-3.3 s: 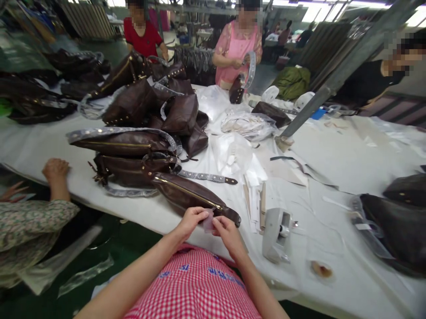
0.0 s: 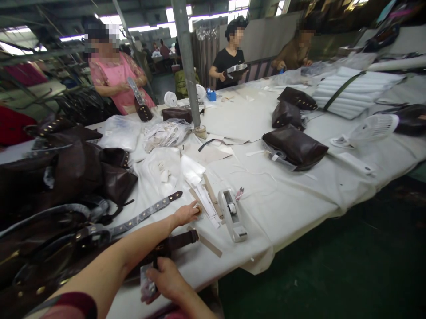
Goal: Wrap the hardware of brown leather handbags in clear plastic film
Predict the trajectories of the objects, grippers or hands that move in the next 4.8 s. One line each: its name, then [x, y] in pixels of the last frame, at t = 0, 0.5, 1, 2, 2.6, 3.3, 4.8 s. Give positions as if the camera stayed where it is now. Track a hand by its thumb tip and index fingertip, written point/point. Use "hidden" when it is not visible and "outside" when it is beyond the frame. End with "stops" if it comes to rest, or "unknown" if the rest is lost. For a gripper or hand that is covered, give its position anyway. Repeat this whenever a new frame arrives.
brown leather handbag: [136, 260] [138, 261] [106, 271] [112, 279] [115, 281] [114, 279] [117, 272]
small clear plastic film piece: [148, 284] [148, 282] [140, 280] [137, 301] outside outside [148, 306]
left hand: [196, 219]/[198, 216] [197, 218]/[199, 213] [146, 244]/[144, 246] [133, 288]/[133, 291] [145, 310]/[136, 316] [155, 303]/[150, 308] [151, 290]/[151, 293]
right hand: [140, 269]/[145, 271] [139, 267]/[145, 270] [134, 280]/[141, 273] [138, 279]/[145, 283] [140, 289]/[150, 274] [140, 284]/[151, 268] [143, 284]/[153, 272]

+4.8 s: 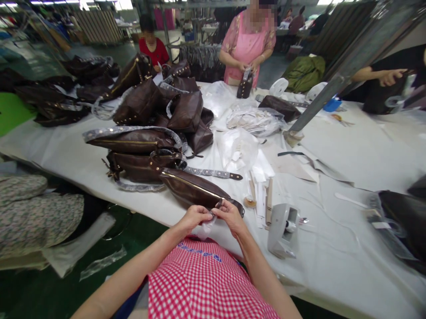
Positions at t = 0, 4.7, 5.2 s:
brown leather handbag: [197, 191] [184, 193] [193, 189]
small clear plastic film piece: [208, 223] hidden [214, 207]
left hand: [213, 217]/[209, 219] [223, 204]/[220, 205] [219, 209]/[215, 213]
right hand: [212, 210]/[216, 209] [221, 191]/[216, 190] [219, 205]/[216, 202]

